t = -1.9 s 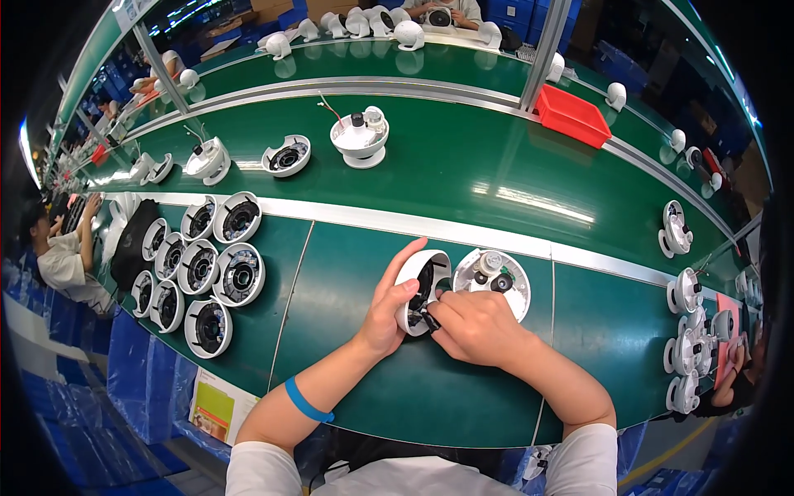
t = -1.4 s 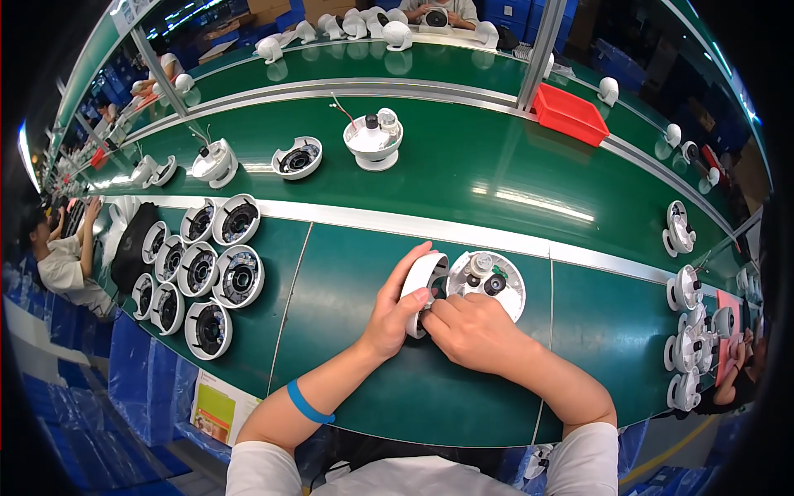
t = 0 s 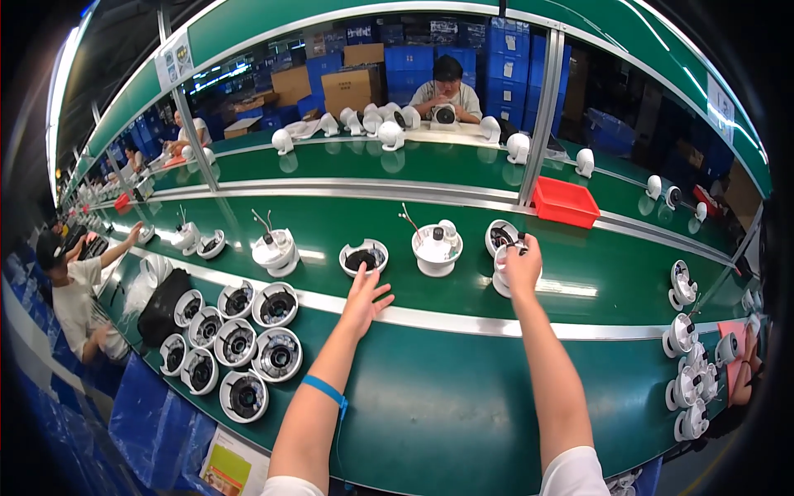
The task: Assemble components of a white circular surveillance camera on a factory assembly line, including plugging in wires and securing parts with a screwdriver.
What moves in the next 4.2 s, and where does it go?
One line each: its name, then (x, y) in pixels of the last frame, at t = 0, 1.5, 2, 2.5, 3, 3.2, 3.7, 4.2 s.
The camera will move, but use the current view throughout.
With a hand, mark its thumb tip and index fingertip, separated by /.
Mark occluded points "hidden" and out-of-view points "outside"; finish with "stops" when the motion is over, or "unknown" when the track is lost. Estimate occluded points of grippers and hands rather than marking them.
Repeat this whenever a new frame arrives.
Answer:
white camera base with lens: (511, 267) (469, 302) stops
white camera cover with black insert: (363, 258) (397, 346) (387, 351) (394, 353) (404, 359) (398, 349) stops
left hand: (378, 270)/(367, 264) (376, 331)/(410, 323) (392, 353)/(408, 319) (416, 370)/(417, 322) (435, 393)/(431, 332) (410, 372)/(423, 325) (409, 377)/(423, 328) (384, 343)/(405, 318)
right hand: (510, 248)/(514, 238) (444, 359)/(434, 347) (430, 378)/(425, 370) (434, 380)/(432, 375) (440, 377)/(434, 371) (440, 374)/(433, 369) (439, 374)/(429, 366) (425, 374)/(415, 364)

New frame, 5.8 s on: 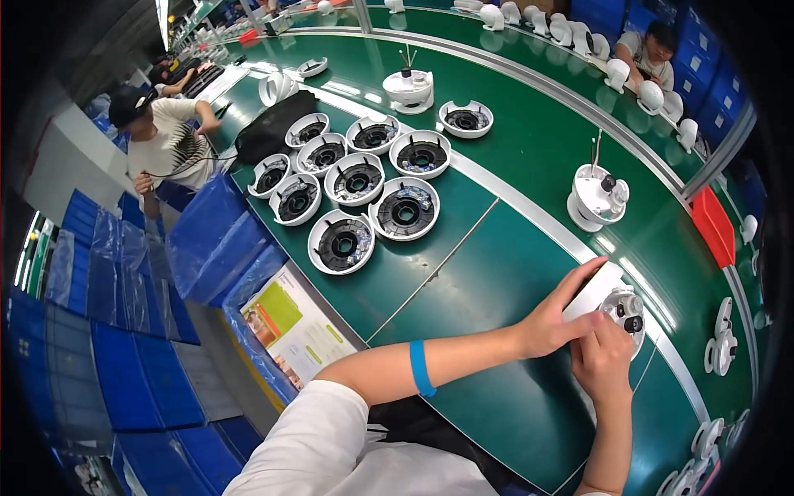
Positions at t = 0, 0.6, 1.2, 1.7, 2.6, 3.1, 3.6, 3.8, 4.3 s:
white camera cover with black insert: (592, 293) (598, 285) (619, 292) (612, 285) (678, 208) stops
white camera base with lens: (623, 319) (623, 319) (623, 319) (624, 321) (680, 241) stops
white camera cover with black insert: (465, 119) (465, 119) (465, 119) (465, 119) (578, 172) (598, 274) (616, 303) (615, 305) (617, 298)
white camera base with lens: (598, 197) (598, 197) (598, 197) (598, 197) (665, 258) (650, 319) (625, 327) stops
left hand: (597, 310)/(600, 252) (587, 252)/(598, 247) (614, 286)/(614, 260) (594, 254)/(601, 249) (576, 194)/(559, 179) (575, 246)/(578, 243) (591, 262)/(608, 272) (595, 272)/(600, 259) (609, 294)/(601, 254)
right hand: (580, 338)/(581, 324) (601, 316)/(604, 301) (599, 327)/(602, 324) (629, 317)/(634, 306) (680, 237)/(694, 227) (679, 333)/(682, 310) (628, 344)/(625, 324) (617, 344)/(616, 329) (597, 341)/(599, 329)

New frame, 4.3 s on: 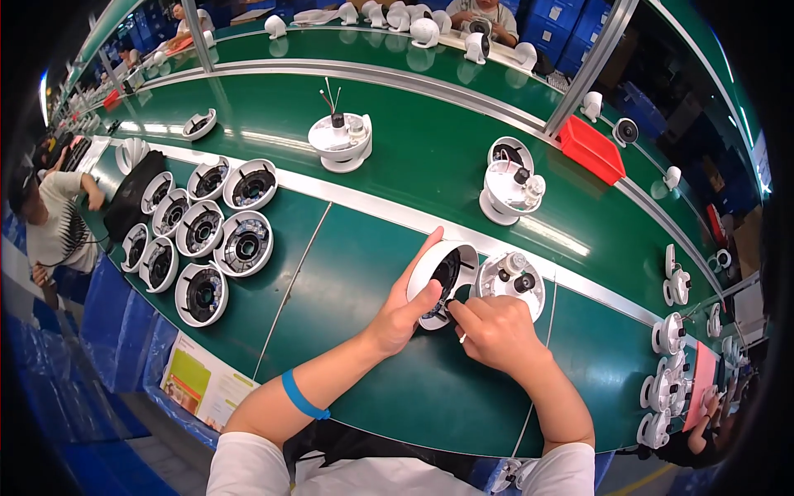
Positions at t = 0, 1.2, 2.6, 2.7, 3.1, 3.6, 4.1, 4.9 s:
white camera cover with black insert: (442, 283) (435, 281) (458, 281) (463, 280) (468, 279) (497, 280) (507, 288) (433, 230)
white camera base with lens: (510, 286) (510, 286) (510, 286) (510, 286) (510, 286) (510, 286) (510, 286) (449, 281)
left hand: (435, 278)/(435, 231) (454, 317)/(444, 242) (464, 319)/(447, 241) (460, 315)/(448, 239) (425, 251)/(446, 236) (457, 278)/(459, 242) (467, 291)/(471, 251) (372, 217)/(370, 204)
right hand: (463, 322)/(458, 310) (459, 322)/(456, 310) (450, 327)/(452, 318) (455, 324)/(453, 313) (476, 305)/(471, 291) (464, 324)/(462, 309) (466, 325)/(468, 319) (469, 281)/(464, 249)

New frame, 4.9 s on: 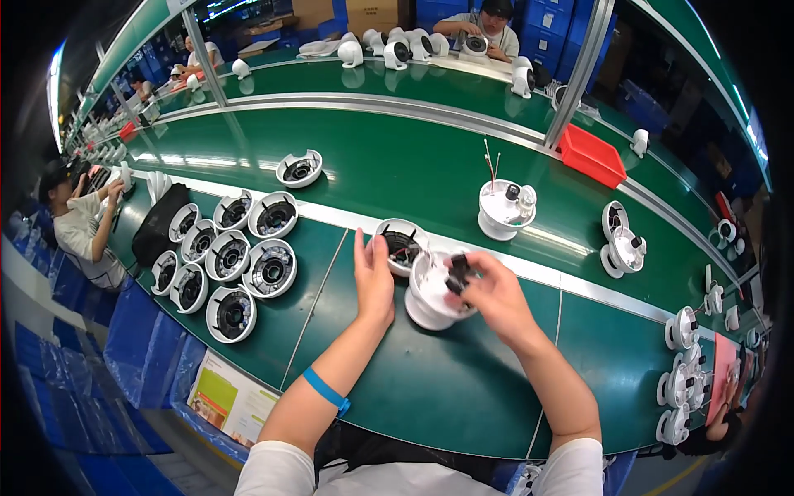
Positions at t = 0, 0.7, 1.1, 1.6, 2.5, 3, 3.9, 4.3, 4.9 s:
white camera cover with black insert: (401, 247) (465, 172) stops
white camera base with lens: (439, 289) (514, 214) stops
white camera cover with black insert: (299, 169) (299, 169) (359, 182) (442, 275) (437, 284) (446, 285) stops
white camera base with lens: (506, 208) (526, 216) (531, 282) (512, 292) stops
left hand: (373, 240)/(373, 229) (332, 171)/(321, 172) (363, 191)/(344, 181) (408, 259)/(425, 254) (433, 294)/(439, 251) (444, 303)/(443, 254) (414, 270)/(442, 252) (423, 281)/(440, 252) (436, 296)/(442, 254)
right hand: (454, 287)/(449, 261) (514, 208)/(526, 193) (549, 281)/(541, 259) (496, 301)/(494, 284) (450, 326)/(448, 314) (455, 329)/(451, 318) (451, 324)/(444, 311) (455, 325)/(449, 313) (450, 335)/(447, 319)

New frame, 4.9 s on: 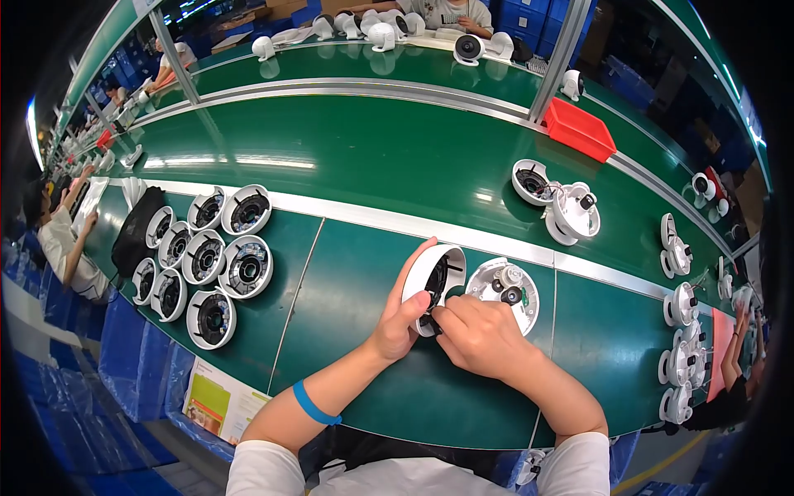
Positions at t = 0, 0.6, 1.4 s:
left hand: (425, 294)/(431, 241) (438, 308)/(427, 246) (436, 288)/(441, 243)
right hand: (444, 334)/(439, 316) (451, 334)/(451, 328) (445, 324)/(444, 313)

